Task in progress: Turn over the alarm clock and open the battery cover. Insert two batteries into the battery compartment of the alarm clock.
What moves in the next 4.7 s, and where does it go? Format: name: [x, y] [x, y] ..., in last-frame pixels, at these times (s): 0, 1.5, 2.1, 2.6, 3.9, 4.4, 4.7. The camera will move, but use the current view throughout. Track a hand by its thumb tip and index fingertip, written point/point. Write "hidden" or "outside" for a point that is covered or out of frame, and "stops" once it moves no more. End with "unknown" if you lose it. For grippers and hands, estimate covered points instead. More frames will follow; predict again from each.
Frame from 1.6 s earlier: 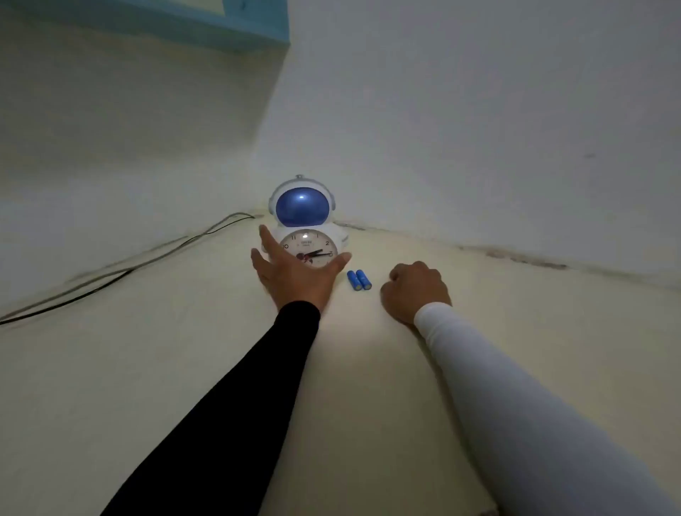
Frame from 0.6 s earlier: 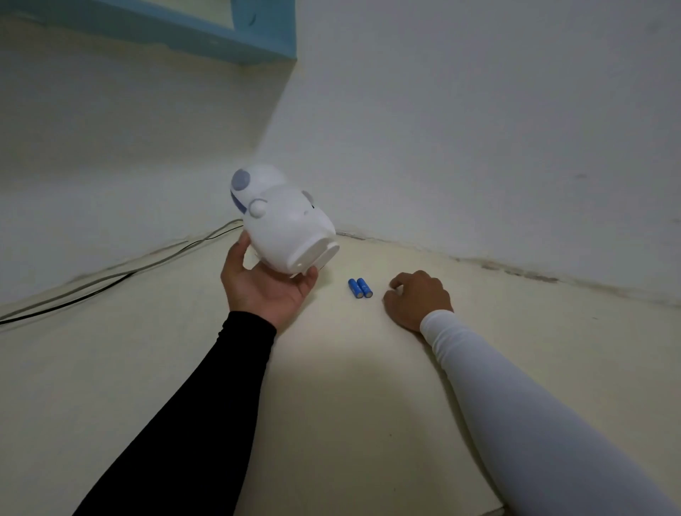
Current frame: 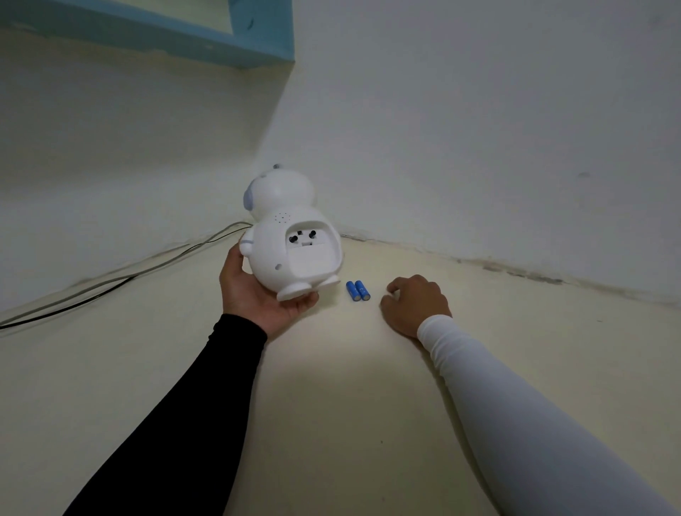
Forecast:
white astronaut alarm clock: [291, 232] [308, 248] [299, 245] [298, 244] [283, 243] stops
white battery cover: [311, 255] [311, 282] [310, 279] [310, 278] [309, 344] stops
left hand: [260, 239]/[299, 241] [278, 239]/[309, 246] [273, 239]/[304, 247] [273, 240]/[302, 246] [259, 241]/[283, 244] stops
right hand: [386, 295]/[390, 287] [316, 286]/[319, 268] [326, 278]/[327, 275] [328, 272]/[324, 269] [364, 292]/[354, 283] [366, 298]/[364, 306] [387, 302]/[386, 307]

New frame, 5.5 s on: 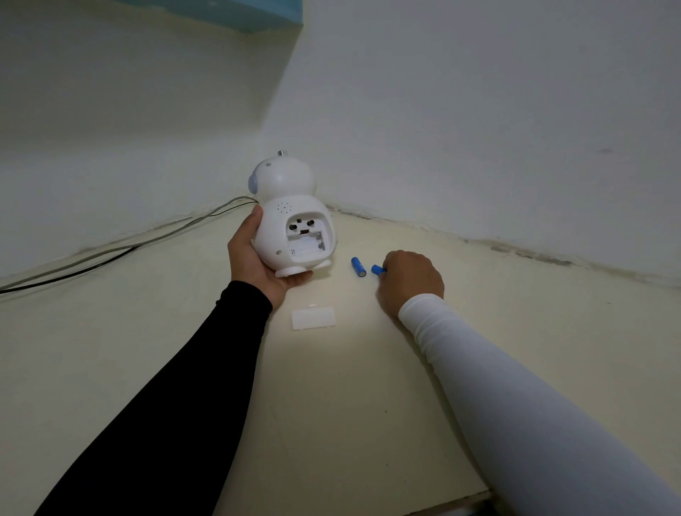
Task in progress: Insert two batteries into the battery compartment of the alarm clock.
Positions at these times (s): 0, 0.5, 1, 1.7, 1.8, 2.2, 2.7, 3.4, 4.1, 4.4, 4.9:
blue AA battery: [379, 270] [364, 240] [333, 237] [313, 249] [313, 250] [312, 251] stops
right hand: [392, 279]/[389, 281] [375, 250]/[372, 245] [340, 237]/[346, 227] [334, 244]/[333, 249] [337, 246]/[335, 251] [333, 249]/[332, 251] [333, 256]/[327, 249] [340, 292]/[336, 266] [365, 262]/[370, 238] [354, 272]/[366, 261] [364, 266]/[368, 259]

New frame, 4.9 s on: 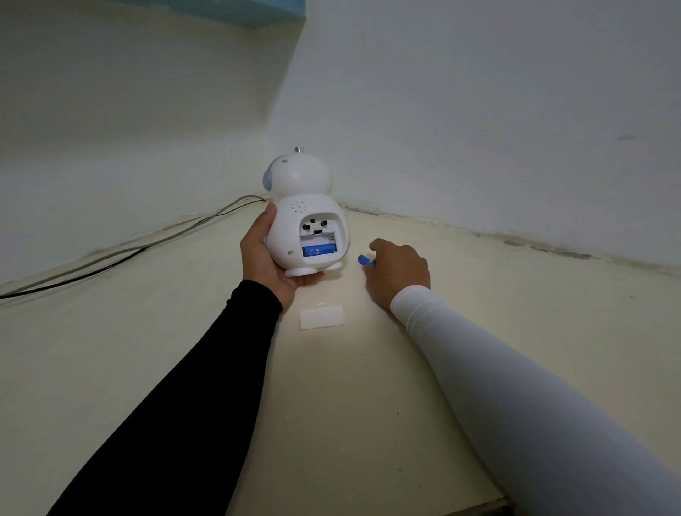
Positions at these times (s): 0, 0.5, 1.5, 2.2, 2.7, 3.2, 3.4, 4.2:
blue AA battery: [366, 261] [369, 258] [349, 234] [331, 240] [317, 241] stops
right hand: [372, 263]/[377, 256] [386, 265]/[379, 243] [352, 241]/[351, 222] [340, 240]/[340, 237] [328, 248]/[321, 236] [320, 252]/[313, 247] [324, 266]/[313, 244] [323, 274]/[313, 245]

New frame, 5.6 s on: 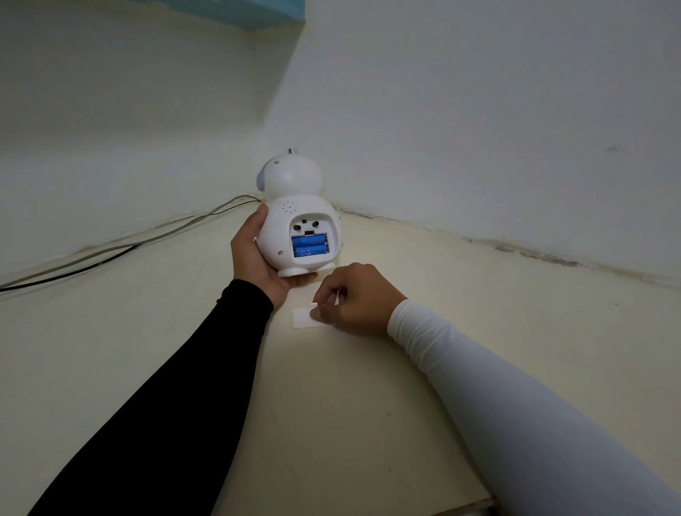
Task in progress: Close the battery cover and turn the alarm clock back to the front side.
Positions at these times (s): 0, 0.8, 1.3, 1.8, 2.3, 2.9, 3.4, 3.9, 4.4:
white astronaut alarm clock: [296, 214] [302, 215] [306, 217] [309, 217] [311, 218] [310, 217] [305, 216] [302, 211] [310, 214]
white battery cover: [310, 317] [318, 250] [316, 254] [318, 253] [319, 255] [316, 254] [309, 253] [322, 247] [322, 247]
left hand: [271, 210]/[299, 217] [277, 208]/[304, 218] [282, 208]/[310, 215] [286, 208]/[310, 215] [288, 209]/[313, 217] [288, 208]/[310, 216] [280, 212]/[304, 217] [285, 208]/[301, 212] [298, 207]/[298, 218]
right hand: [318, 307]/[316, 308] [338, 243]/[336, 241] [336, 244]/[331, 240] [337, 243]/[329, 238] [338, 244]/[328, 240] [333, 253]/[325, 248] [325, 266]/[319, 245] [332, 277]/[320, 253] [327, 287]/[329, 259]

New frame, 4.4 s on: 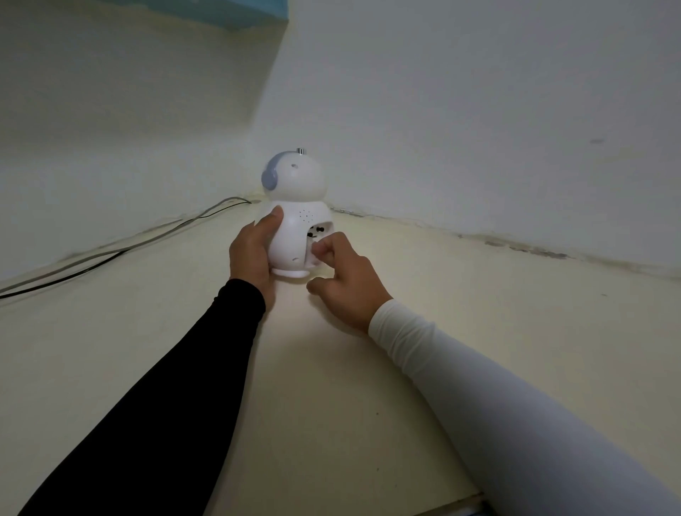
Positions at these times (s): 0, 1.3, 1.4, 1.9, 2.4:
left hand: [284, 207]/[286, 218] [281, 218]/[266, 218] [282, 218]/[262, 217] [271, 221]/[264, 219] [285, 220]/[272, 217]
right hand: [315, 287]/[316, 258] [294, 256]/[325, 238] [298, 250]/[321, 240] [336, 239]/[340, 237] [330, 230]/[349, 244]

